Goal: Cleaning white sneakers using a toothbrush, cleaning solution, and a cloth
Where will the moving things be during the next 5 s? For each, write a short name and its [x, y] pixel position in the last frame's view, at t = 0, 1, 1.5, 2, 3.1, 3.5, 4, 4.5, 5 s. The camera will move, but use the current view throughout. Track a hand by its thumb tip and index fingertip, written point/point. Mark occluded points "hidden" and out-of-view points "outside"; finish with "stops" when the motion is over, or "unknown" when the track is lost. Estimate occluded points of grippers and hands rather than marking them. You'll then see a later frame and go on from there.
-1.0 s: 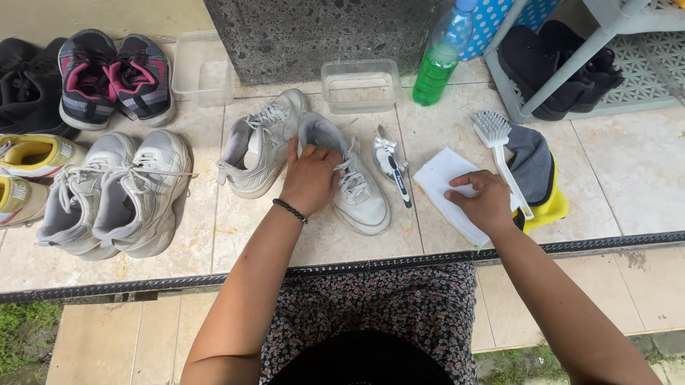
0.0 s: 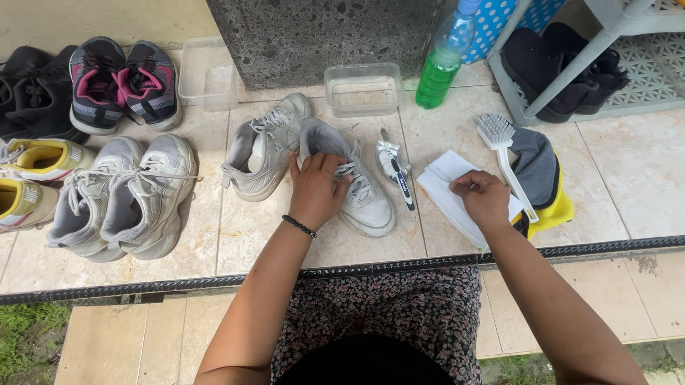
white tissue sheet: [456, 195] [456, 195] [456, 195] [459, 200] [463, 204] [462, 182] [458, 187] [457, 192] [440, 175]
left hand: [348, 178]/[343, 163] [416, 214]/[416, 206] [420, 212]/[420, 205] [444, 179]/[455, 161] [438, 167]/[438, 163] [477, 143]/[477, 142] [459, 146]/[459, 149] [456, 155]/[451, 161] [426, 133]/[434, 145]
right hand: [454, 186]/[455, 185] [467, 173]/[466, 168] [464, 174]/[463, 172] [460, 174]/[462, 170] [474, 166]/[475, 155] [418, 205]/[457, 153] [453, 191]/[473, 155] [459, 180]/[467, 164] [468, 183]/[463, 177]

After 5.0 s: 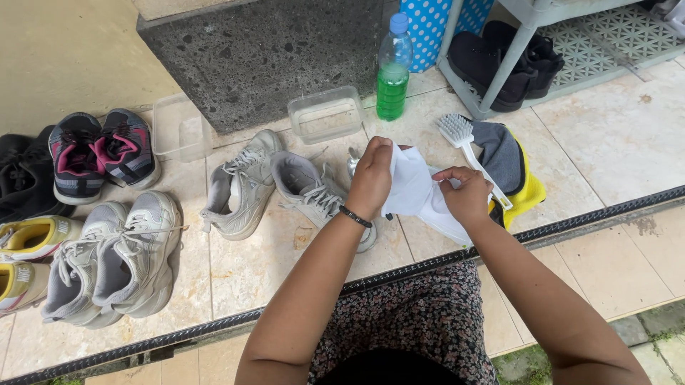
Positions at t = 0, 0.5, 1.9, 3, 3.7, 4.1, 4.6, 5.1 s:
white lace-up sneaker: [318, 198] [318, 198] [331, 207] [323, 207] stops
white tissue sheet: [407, 182] [410, 180] [357, 178] [339, 193] [359, 207] [348, 211] [357, 230] [357, 223]
left hand: [385, 147]/[396, 155] [397, 165]/[400, 162] [333, 214]/[325, 196] [318, 203]/[300, 189] [314, 202]/[293, 195] [319, 209]/[291, 199] [325, 213]/[296, 199] [325, 213]/[296, 201]
right hand: [443, 183]/[437, 179] [403, 196]/[427, 153] [363, 169]/[364, 157] [341, 189]/[332, 186] [362, 204]/[357, 200] [340, 212]/[339, 201] [348, 231]/[347, 225] [354, 221]/[351, 217]

